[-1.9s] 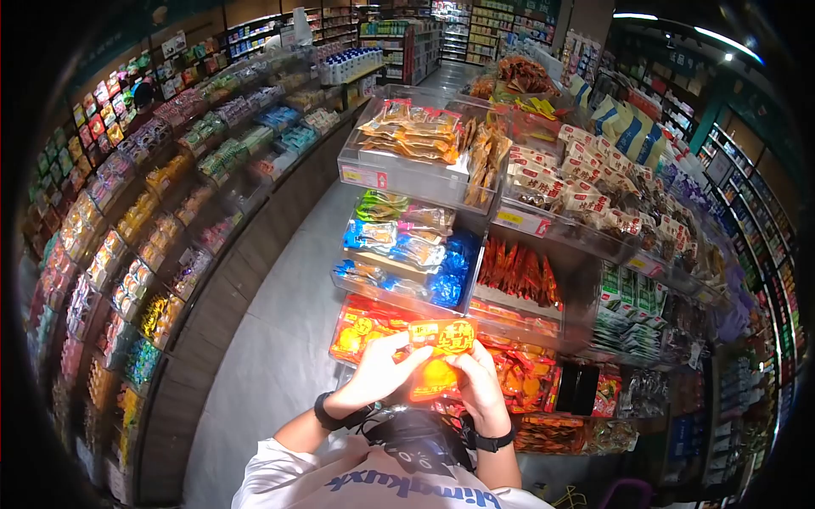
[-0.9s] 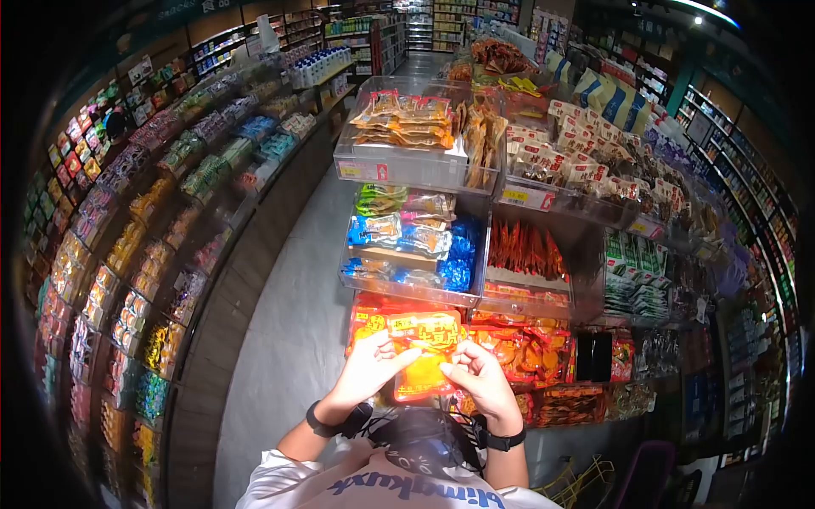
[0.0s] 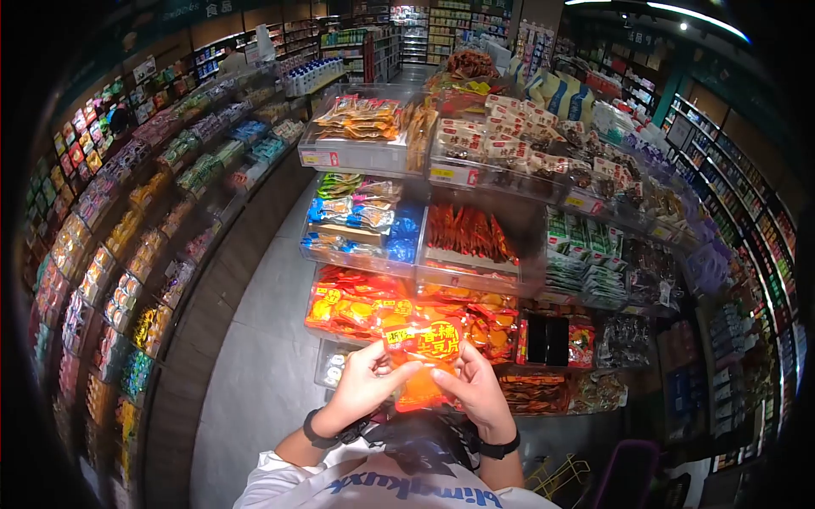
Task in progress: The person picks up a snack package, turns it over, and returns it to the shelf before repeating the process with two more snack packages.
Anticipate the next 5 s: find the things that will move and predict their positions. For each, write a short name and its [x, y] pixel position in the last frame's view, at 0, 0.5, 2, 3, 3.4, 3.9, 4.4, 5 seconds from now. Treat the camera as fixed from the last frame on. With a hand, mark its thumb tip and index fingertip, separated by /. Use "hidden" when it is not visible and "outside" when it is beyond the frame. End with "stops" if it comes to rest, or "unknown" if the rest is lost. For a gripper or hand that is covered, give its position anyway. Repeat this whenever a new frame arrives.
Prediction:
red and orange potato snack packet: [423, 363] [481, 430] [522, 470] [512, 492] [517, 494] [523, 486] [521, 476] [520, 477]
left hand: [415, 365]/[413, 341] [472, 430]/[471, 408] [518, 472]/[522, 451] [504, 496]/[511, 472] [507, 500]/[511, 476] [517, 492]/[521, 469] stops
right hand: [436, 371]/[436, 352] [496, 438]/[494, 418] [533, 474]/[531, 459] [523, 500]/[522, 474] [526, 503]/[527, 473] [530, 490]/[535, 463] [521, 487]/[525, 461] [521, 487]/[525, 461]

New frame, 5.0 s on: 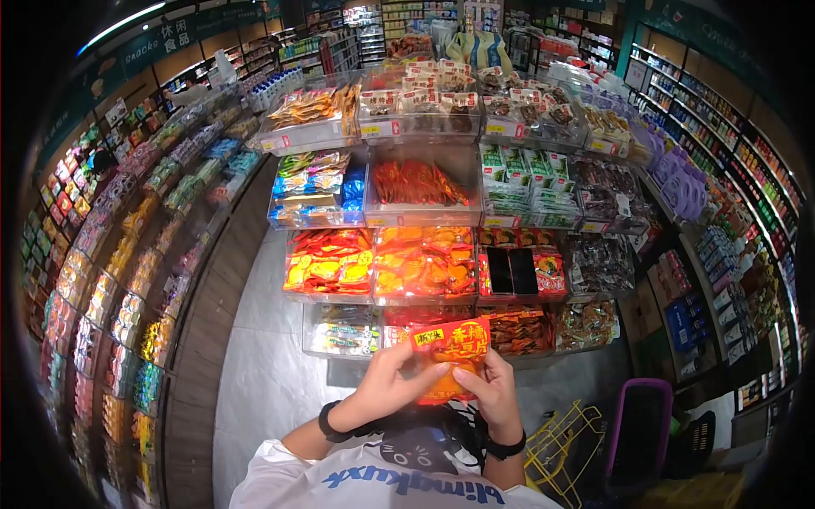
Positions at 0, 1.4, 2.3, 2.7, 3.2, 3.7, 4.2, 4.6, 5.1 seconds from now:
red and orange potato snack packet: [451, 359] [467, 346] [442, 376] [436, 375] [437, 378] [435, 387] [435, 394] [437, 394] [435, 386]
left hand: [445, 368]/[442, 343] [433, 377]/[427, 366] [415, 356]/[424, 349] [421, 366]/[421, 358] [429, 379]/[431, 367] [430, 383]/[429, 374] [430, 382]/[427, 374] [430, 378]/[428, 370] [432, 377]/[430, 368]
right hand: [456, 373]/[456, 343] [460, 370]/[460, 343] [464, 358]/[467, 331] [452, 372]/[451, 353] [443, 380]/[443, 369] [442, 382]/[446, 376] [446, 382]/[448, 374] [451, 385]/[455, 374] [447, 375]/[450, 369]

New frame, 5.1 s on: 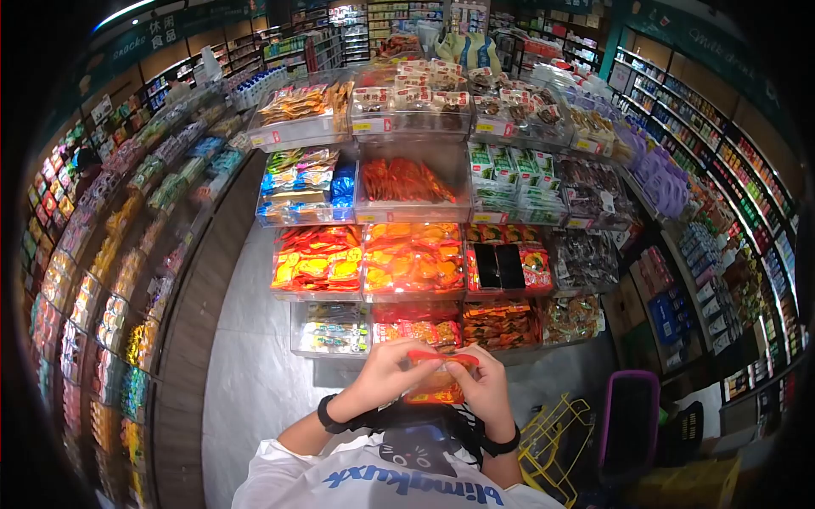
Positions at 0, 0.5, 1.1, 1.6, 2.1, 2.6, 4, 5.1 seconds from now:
red and orange potato snack packet: [438, 375] [431, 368] [430, 345] [427, 330] [433, 327] [438, 337] [431, 351] [448, 360]
left hand: [435, 366]/[432, 358] [425, 359]/[425, 352] [421, 342]/[421, 332] [419, 331]/[419, 321] [421, 330]/[422, 316] [426, 337]/[425, 327] [416, 342]/[421, 338] [439, 345]/[436, 340]
right hand: [449, 364]/[452, 359] [433, 363]/[439, 355] [435, 341]/[441, 333] [431, 335]/[435, 323] [440, 332]/[445, 318] [438, 341]/[445, 331] [442, 351]/[447, 326] [450, 346]/[452, 346]

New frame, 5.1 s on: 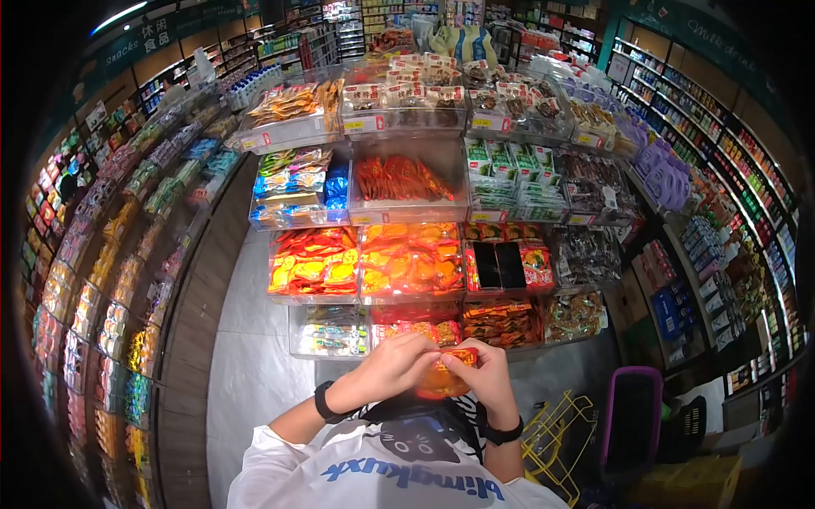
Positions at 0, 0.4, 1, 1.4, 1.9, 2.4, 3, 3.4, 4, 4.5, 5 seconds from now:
red and orange potato snack packet: [444, 372] [439, 358] [438, 363] [442, 355] [438, 355] [451, 340] [456, 329] [434, 295] [403, 239] [369, 228] [352, 252]
left hand: [435, 357]/[431, 351] [434, 347]/[435, 338] [435, 351]/[429, 343] [434, 338]/[432, 339] [433, 341]/[424, 341] [436, 359]/[431, 350] [442, 347]/[431, 339] [418, 314]/[411, 308] [386, 252]/[389, 253] [354, 241]/[350, 243] [338, 265]/[331, 275]
right hand: [446, 357]/[449, 356] [451, 345]/[451, 346] [445, 351]/[445, 351] [454, 345]/[455, 339] [443, 348]/[444, 344] [460, 333]/[459, 325] [462, 327]/[460, 317] [435, 301]/[434, 282] [396, 256]/[401, 249] [365, 245]/[374, 245] [348, 259]/[368, 255]

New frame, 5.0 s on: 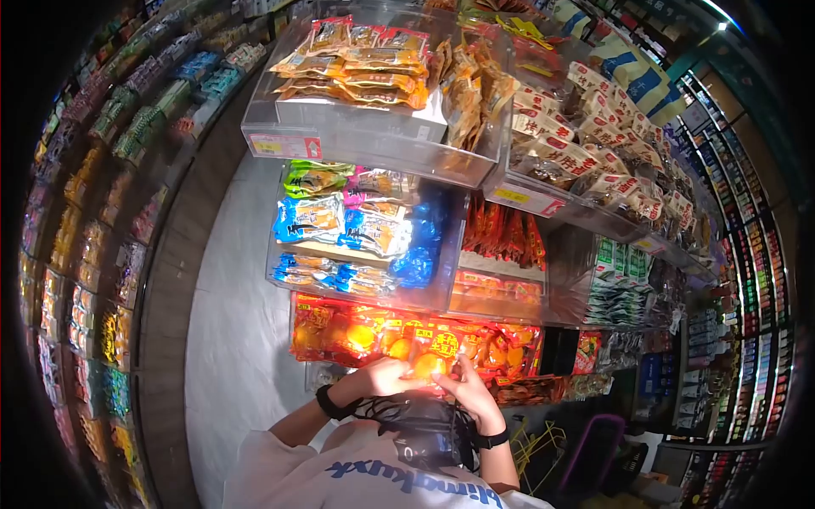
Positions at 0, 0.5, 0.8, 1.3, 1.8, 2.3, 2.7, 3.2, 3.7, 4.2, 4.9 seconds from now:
red and orange potato snack packet: [434, 358] [405, 342] [414, 346] hidden hidden hidden hidden hidden hidden hidden hidden
red and orange potato snack packet: hidden hidden hidden hidden hidden hidden hidden [554, 278] [460, 299] [454, 344] [494, 457]
left hand: [420, 384]/[401, 382] [399, 364]/[381, 359] [412, 355]/[400, 346] [561, 298]/[555, 288] [567, 257]/[557, 256] [529, 263]/[521, 262] [546, 268]/[534, 265] [544, 301]/[547, 268] [441, 292]/[445, 274] [440, 375]/[437, 353] [496, 496]/[489, 480]
right hand: [434, 377]/[450, 355] [410, 356]/[415, 343] [434, 356]/[434, 342] [570, 288]/[563, 275] [556, 220]/[552, 213] [519, 224]/[514, 222] [525, 238]/[525, 237] [578, 268]/[563, 262] [500, 332]/[517, 300] [461, 384]/[456, 368] [497, 475]/[483, 465]

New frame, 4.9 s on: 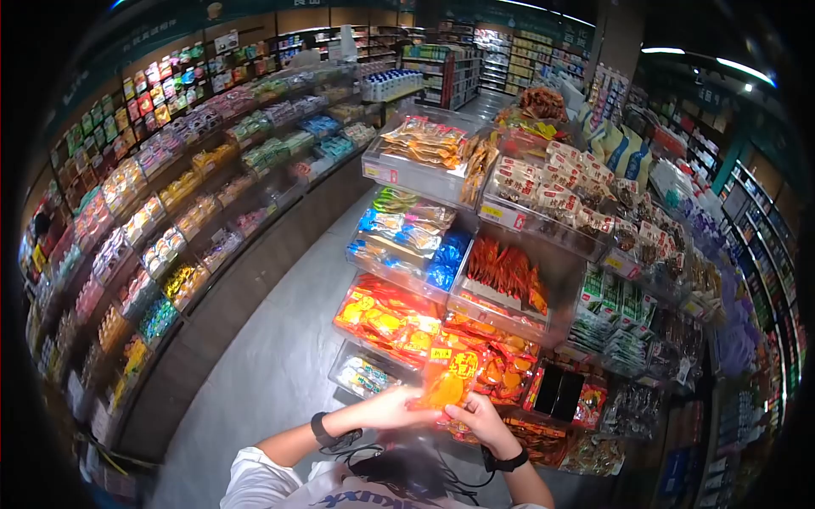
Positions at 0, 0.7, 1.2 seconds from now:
red and orange potato snack packet: [447, 379] [468, 426] [437, 405]
left hand: [437, 414]/[438, 405] [453, 451]/[435, 457] [415, 428]/[402, 433]
right hand: [448, 409]/[439, 400] [460, 451]/[457, 441] [426, 429]/[425, 417]

